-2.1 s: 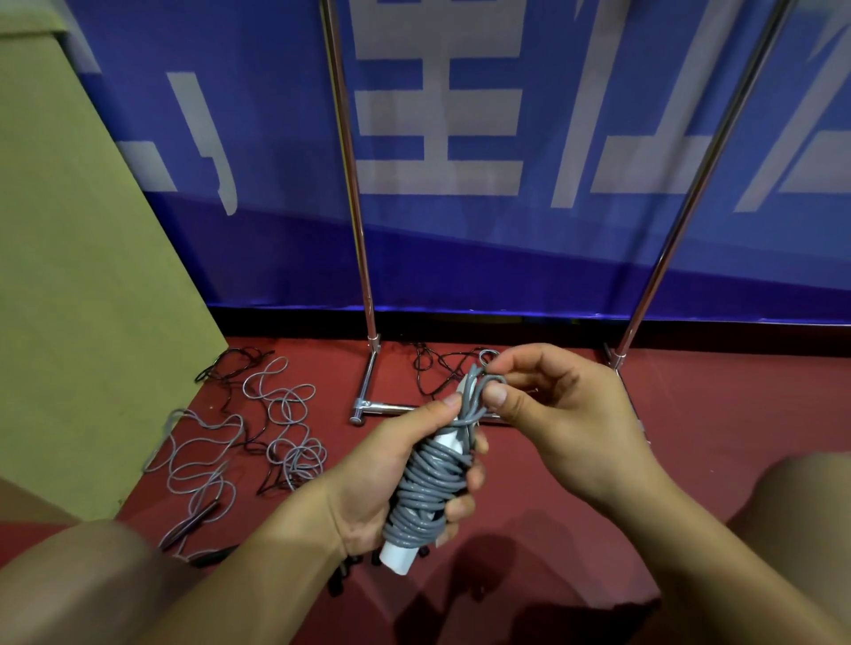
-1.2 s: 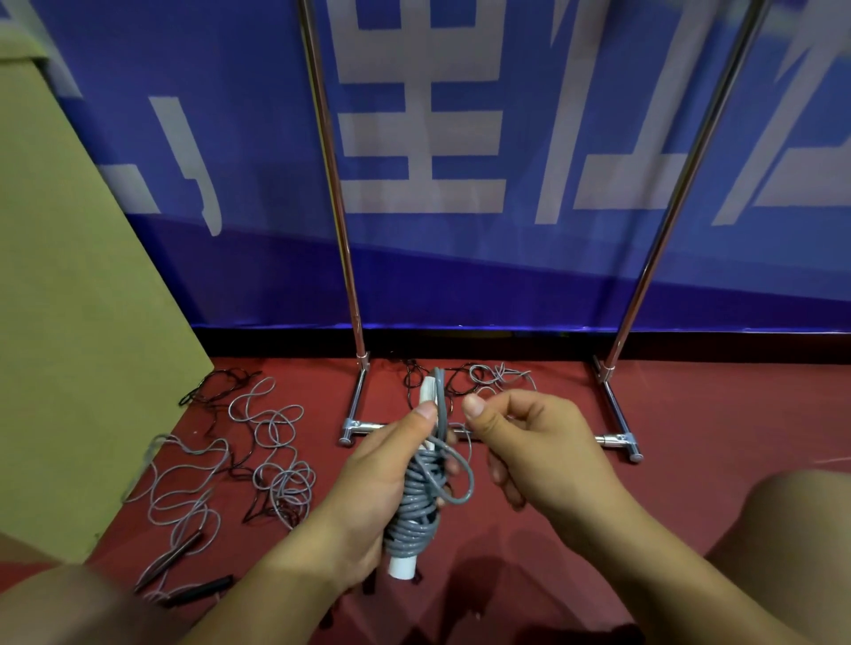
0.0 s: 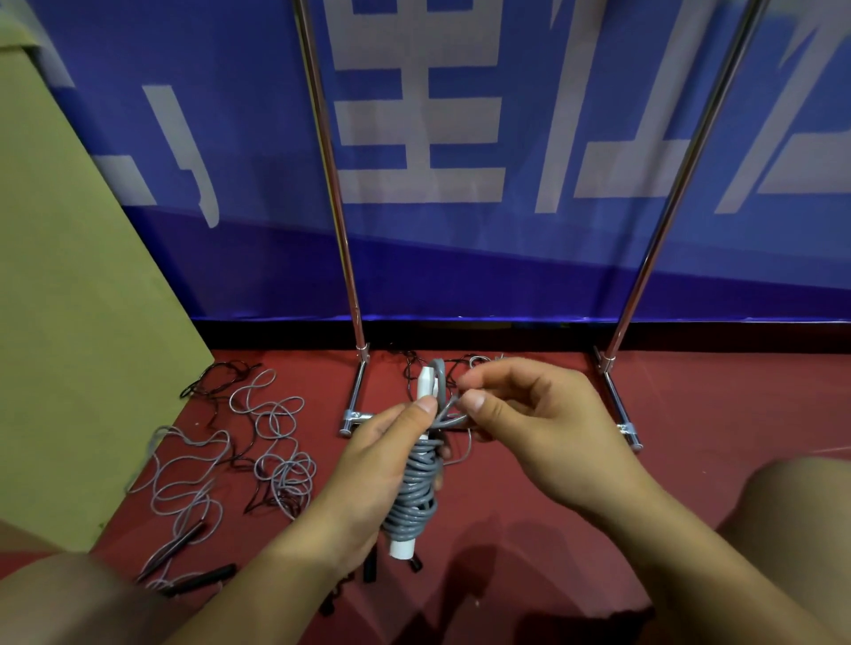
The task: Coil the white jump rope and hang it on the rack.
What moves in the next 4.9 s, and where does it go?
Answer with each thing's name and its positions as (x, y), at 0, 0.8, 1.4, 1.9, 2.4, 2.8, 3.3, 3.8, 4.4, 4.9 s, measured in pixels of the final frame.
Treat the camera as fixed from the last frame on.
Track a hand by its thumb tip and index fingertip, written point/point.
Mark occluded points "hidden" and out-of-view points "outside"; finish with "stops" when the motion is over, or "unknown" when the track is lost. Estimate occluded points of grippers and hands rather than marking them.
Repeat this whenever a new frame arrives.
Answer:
jump rope with white handles: (419, 472) (428, 515) (449, 501) (441, 496) (437, 501) (439, 497) (455, 471) (455, 405) outside outside
left hand: (439, 396)/(467, 417) (476, 428)/(491, 482) (462, 410)/(502, 443) (453, 411)/(501, 449) (467, 421)/(483, 463) (462, 416)/(475, 464) (475, 416)/(466, 461) (492, 320)/(481, 363) outside outside
right hand: (464, 398)/(460, 385) (476, 387)/(480, 401) (467, 380)/(490, 398) (464, 378)/(494, 403) (467, 382)/(487, 414) (464, 384)/(453, 424) (506, 355)/(515, 392) (539, 279)/(524, 292) outside outside

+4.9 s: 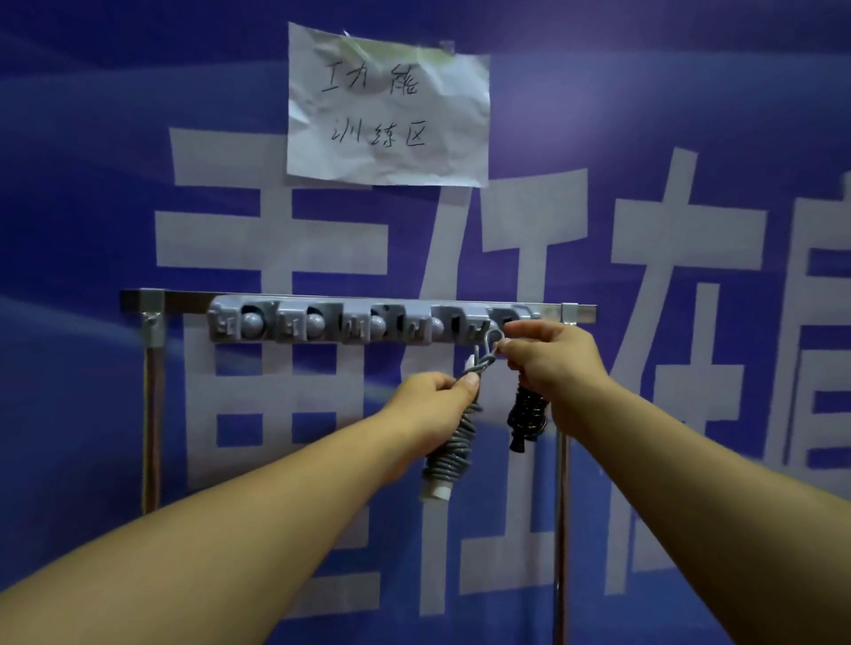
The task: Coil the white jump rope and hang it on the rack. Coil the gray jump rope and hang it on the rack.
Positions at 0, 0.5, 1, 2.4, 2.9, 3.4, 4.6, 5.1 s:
jump rope with white handles: (456, 436) (482, 421) (480, 409) hidden hidden hidden (469, 476) (469, 476)
left hand: (475, 370)/(476, 395) (482, 366)/(488, 389) (480, 350)/(487, 370) outside outside outside outside outside
right hand: (502, 341)/(502, 327) (491, 328)/(486, 320) (496, 316)/(490, 309) outside outside outside outside outside

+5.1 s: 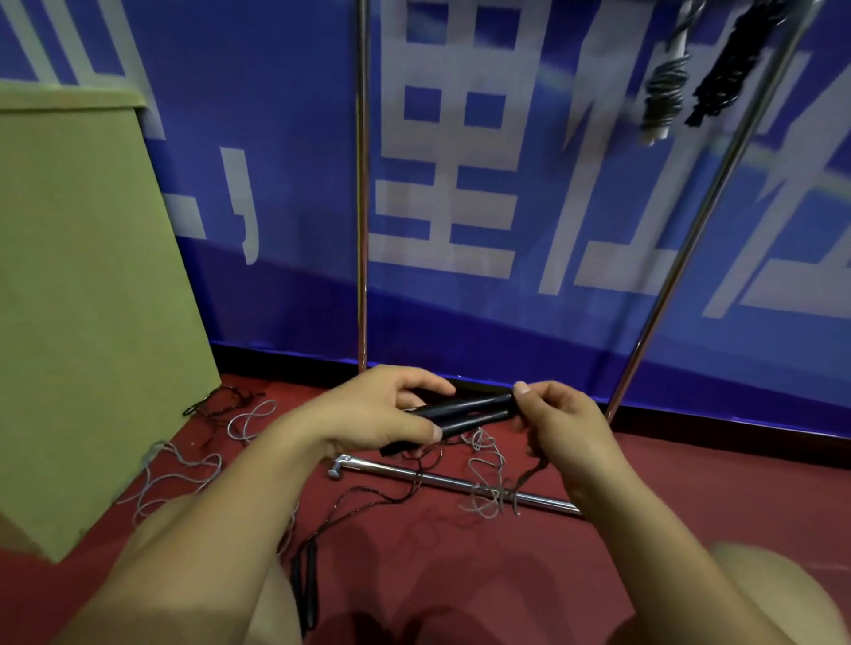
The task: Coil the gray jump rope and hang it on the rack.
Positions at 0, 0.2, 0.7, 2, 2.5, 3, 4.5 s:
gray jump rope with black handles: (459, 418) (458, 415) (431, 396) (272, 406) (374, 456) (405, 471) (406, 528)
left hand: (438, 435)/(455, 394) (431, 424)/(440, 395) (409, 391)/(389, 370) (300, 396)/(306, 400) (366, 484)/(382, 485) (405, 481)/(404, 510) (422, 552)/(430, 572)
right hand: (515, 381)/(513, 406) (516, 391)/(511, 406) (492, 410)/(475, 418) (428, 482)/(456, 514) (478, 432)/(482, 453) (465, 435)/(458, 439) (444, 441)/(436, 463)

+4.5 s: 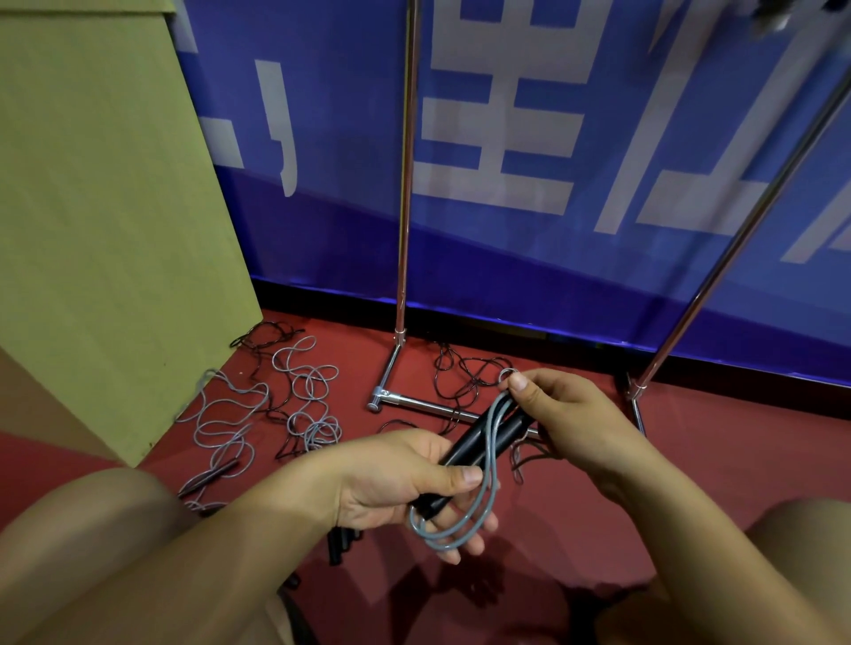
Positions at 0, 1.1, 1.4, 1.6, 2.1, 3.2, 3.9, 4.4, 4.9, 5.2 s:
gray jump rope with black handles: (476, 452) (489, 441) (476, 404) (452, 375) (423, 345) (437, 393) (485, 444) (495, 484) (506, 466) (479, 392)
left hand: (486, 477)/(490, 496) (482, 473)/(494, 492) (479, 438)/(484, 446) (463, 402)/(465, 411) (435, 360)/(434, 370) (437, 414)/(435, 392) (474, 467)/(476, 445) (485, 501)/(484, 500) (494, 487)/(509, 479) (479, 420)/(490, 408)
right hand: (508, 373)/(496, 395) (519, 371)/(523, 376) (490, 403)/(489, 416) (488, 391)/(489, 423) (497, 403)/(498, 397) (480, 432)/(481, 437) (509, 383)/(510, 403) (488, 400)/(492, 419) (505, 382)/(506, 385) (505, 390)/(504, 392)

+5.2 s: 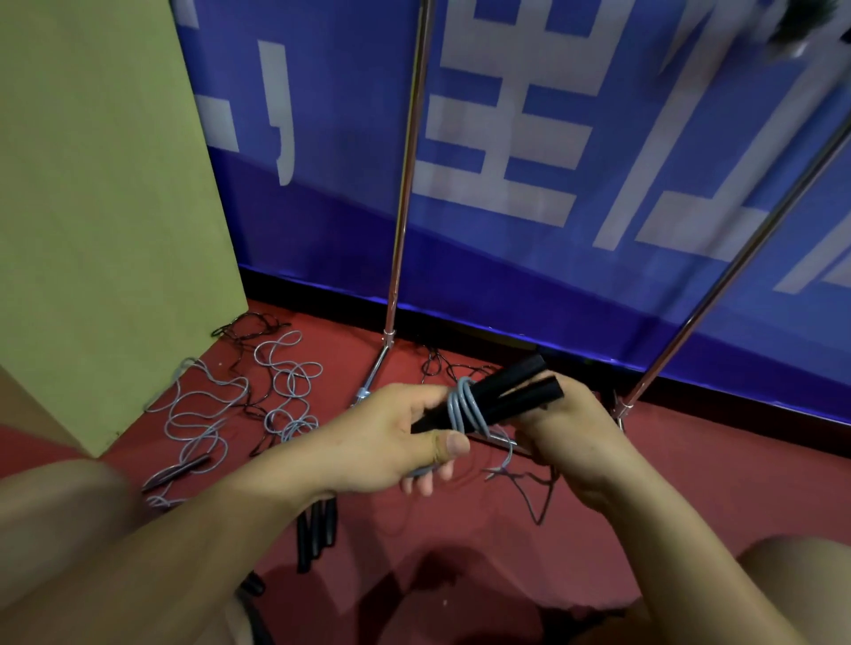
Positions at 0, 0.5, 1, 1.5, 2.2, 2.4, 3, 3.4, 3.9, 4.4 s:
gray jump rope with black handles: (469, 406) (420, 354) (413, 361) (460, 440) (484, 480) (491, 480) (459, 380) (414, 344) (409, 353) (445, 419)
left hand: (468, 436)/(480, 425) (423, 375)/(427, 376) (413, 380)/(415, 381) (459, 461)/(465, 451) (470, 501)/(438, 478) (477, 501)/(442, 477) (454, 412)/(444, 414) (413, 367)/(411, 374) (412, 371)/(399, 375) (440, 442)/(434, 441)
right hand: (496, 405)/(495, 407) (475, 415)/(472, 417) (468, 423)/(480, 446) (481, 411)/(478, 432) (484, 428)/(503, 426) (494, 424)/(505, 423) (492, 387)/(488, 413) (461, 439)/(457, 405) (463, 431)/(459, 413) (474, 420)/(478, 432)

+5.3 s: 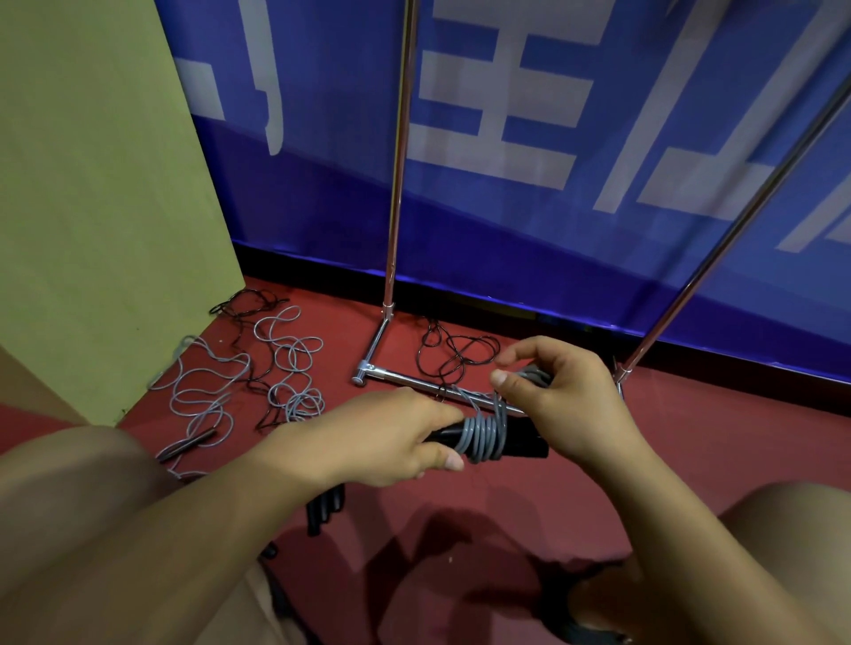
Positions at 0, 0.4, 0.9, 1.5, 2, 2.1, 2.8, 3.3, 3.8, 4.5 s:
gray jump rope with black handles: (483, 435) (495, 432) (456, 319) (422, 312) (433, 325) (432, 325) (456, 385) (491, 415) (497, 420) (495, 382)
left hand: (464, 457)/(436, 443) (479, 455)/(472, 456) (453, 349)/(457, 356) (421, 335)/(422, 347) (425, 346)/(421, 355) (427, 346)/(424, 353) (451, 405)/(435, 404) (476, 440)/(451, 435) (476, 444)/(475, 446) (484, 419)/(471, 431)
right hand: (490, 374)/(498, 373) (507, 373)/(508, 365) (504, 335)/(505, 371) (489, 369)/(503, 381) (487, 370)/(512, 407) (485, 370)/(509, 407) (473, 389)/(500, 423) (506, 351)/(526, 388) (515, 339)/(531, 381) (492, 343)/(501, 372)

